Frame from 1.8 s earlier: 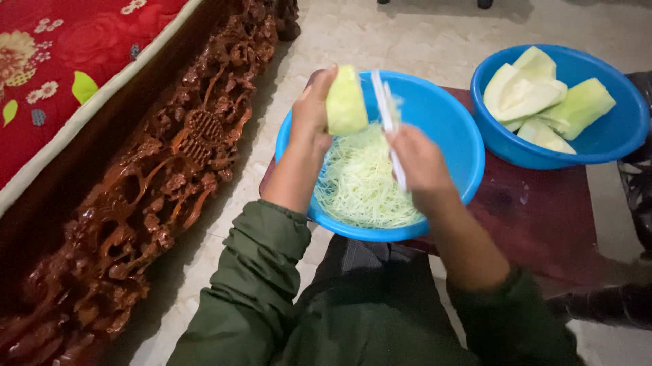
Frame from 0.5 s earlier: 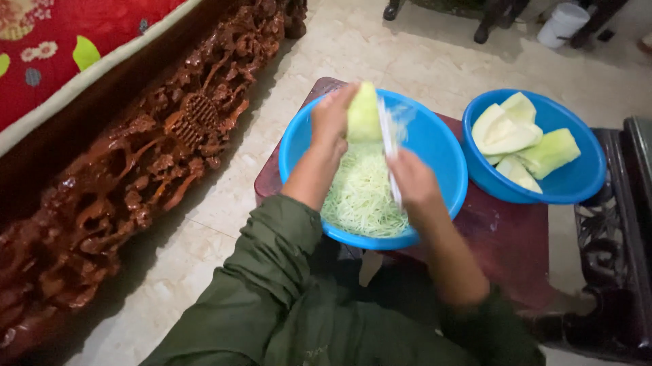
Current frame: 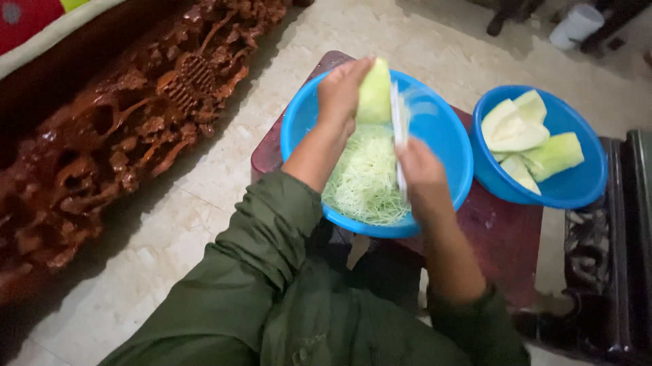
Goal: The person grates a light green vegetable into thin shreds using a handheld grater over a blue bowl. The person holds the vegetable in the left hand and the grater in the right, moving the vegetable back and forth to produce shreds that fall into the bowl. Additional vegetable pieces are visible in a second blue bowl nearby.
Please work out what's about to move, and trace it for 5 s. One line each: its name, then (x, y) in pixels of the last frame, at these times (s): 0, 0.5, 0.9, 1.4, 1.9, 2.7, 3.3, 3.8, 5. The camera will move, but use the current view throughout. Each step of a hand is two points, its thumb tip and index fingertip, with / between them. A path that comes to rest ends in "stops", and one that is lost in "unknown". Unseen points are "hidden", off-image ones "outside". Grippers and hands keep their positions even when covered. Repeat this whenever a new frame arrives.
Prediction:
white handheld grater: (398, 137) (397, 144) (400, 114) (405, 130) (407, 130) (424, 112) (407, 120) (407, 105) (406, 98)
light green vegetable piece: (375, 94) (371, 103) (377, 110) (354, 145) hidden hidden (341, 129) stops
left hand: (372, 59)/(369, 63) (368, 71)/(366, 77) (377, 73)/(372, 78) (380, 130)/(370, 124) (407, 129)/(403, 101) (384, 111)/(399, 93) (395, 85)/(399, 80) (383, 42)/(394, 74) (399, 104)/(390, 105)
right hand: (400, 147)/(391, 146) (397, 153)/(389, 157) (395, 120)/(395, 123) (392, 142)/(415, 127) (392, 145)/(420, 123) (406, 140)/(439, 119) (396, 148)/(416, 124) (430, 120)/(427, 110) (405, 117)/(407, 109)

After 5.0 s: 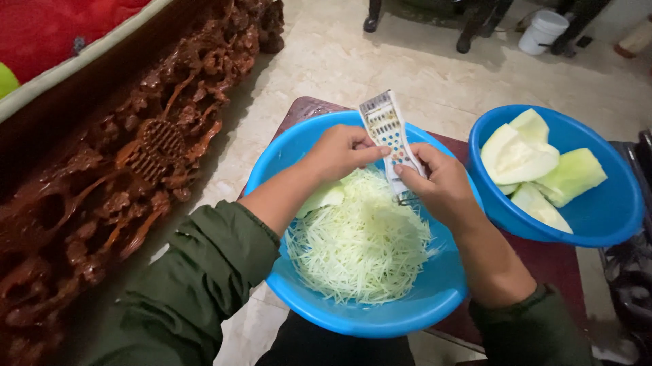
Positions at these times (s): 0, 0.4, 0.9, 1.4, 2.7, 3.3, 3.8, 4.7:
white handheld grater: (392, 145) (392, 140) (397, 139) (398, 148) (427, 127) (443, 122) (440, 127) (401, 195)
light green vegetable piece: (321, 198) (321, 198) (321, 198) (321, 198) (321, 198) (321, 198) (321, 198) (323, 173)
left hand: (386, 153)/(375, 154) (386, 141)/(383, 140) (384, 146)/(389, 131) (376, 141)/(370, 146) (368, 226)/(404, 209) (436, 240)/(430, 194) (376, 237)/(405, 223) (310, 167)/(316, 151)
right hand: (396, 169)/(397, 158) (404, 155)/(394, 145) (394, 171)/(409, 149) (393, 174)/(406, 163) (423, 148)/(432, 157) (437, 138)/(441, 143) (434, 140)/(443, 150) (407, 168)/(418, 144)

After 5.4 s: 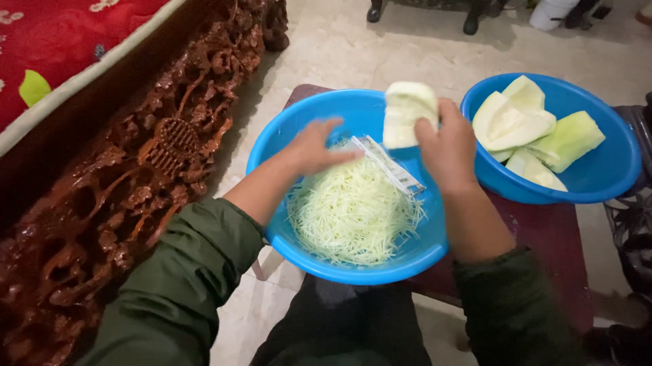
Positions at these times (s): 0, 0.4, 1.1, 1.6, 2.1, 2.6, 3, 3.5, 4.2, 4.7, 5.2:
white handheld grater: (388, 166) (388, 166) (388, 166) (404, 177) (373, 115) (345, 110) (339, 105) (323, 150) (315, 185) (366, 139) (373, 151)
light green vegetable piece: (410, 115) (422, 105) (424, 99) (437, 104) (455, 113) (407, 118) (371, 118) (423, 132) (424, 139) (431, 115) (412, 104)
pile of vegetable shreds: (354, 208) (356, 200) (363, 198) (356, 206) stops
left hand: (357, 154)/(341, 123) (350, 174)/(348, 130) (344, 191)/(345, 156) (389, 185)/(413, 160) (369, 132)/(370, 121) (331, 75)/(363, 107) (340, 80)/(358, 83) (333, 170)/(342, 137) (331, 200)/(319, 146) (367, 123)/(372, 114) (365, 127)/(368, 111)
right hand: (421, 122)/(428, 104) (431, 115)/(428, 105) (433, 108)/(428, 100) (436, 108)/(444, 99) (457, 114)/(470, 97) (417, 118)/(436, 102) (365, 144)/(411, 83) (443, 127)/(437, 122) (425, 132)/(436, 114) (436, 102)/(458, 78) (419, 97)/(446, 65)

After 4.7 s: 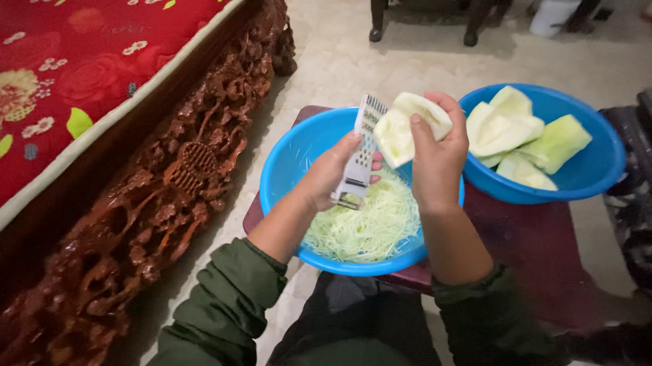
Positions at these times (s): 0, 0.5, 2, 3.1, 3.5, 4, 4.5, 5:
white handheld grater: (362, 151) (365, 162) (349, 171) (356, 174) (360, 177) (354, 171) (359, 172) (338, 152)
light green vegetable piece: (411, 128) (398, 119) (392, 102) (381, 112) (381, 123) (374, 102) (397, 93) (358, 113)
left hand: (360, 138)/(367, 130) (357, 141)/(361, 127) (334, 150)/(348, 133) (343, 152)/(351, 132) (345, 155)/(351, 139) (340, 151)/(344, 131) (344, 155)/(352, 138) (325, 130)/(328, 113)
right hand: (416, 117)/(433, 96) (401, 113)/(421, 86) (405, 104)/(413, 67) (392, 112)/(394, 85) (393, 128)/(397, 96) (388, 98)/(391, 72) (410, 93)/(417, 70) (370, 114)/(368, 83)

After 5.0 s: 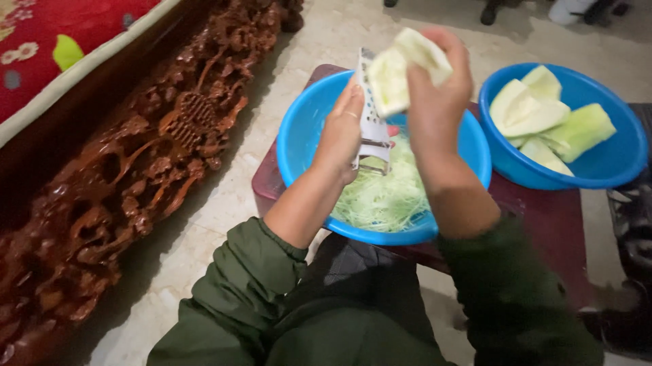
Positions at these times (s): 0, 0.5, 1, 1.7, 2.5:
white handheld grater: (372, 114) (376, 132) (389, 145) (381, 128) (384, 132)
light green vegetable piece: (405, 71) (410, 113) (426, 105) (416, 96) (423, 74)
left hand: (361, 88)/(363, 70) (368, 106)/(370, 91) (375, 126)/(381, 110) (368, 108)/(367, 90) (372, 112)/(371, 93)
right hand: (418, 74)/(425, 37) (416, 110)/(436, 79) (424, 105)/(454, 77) (431, 96)/(433, 63) (436, 82)/(432, 38)

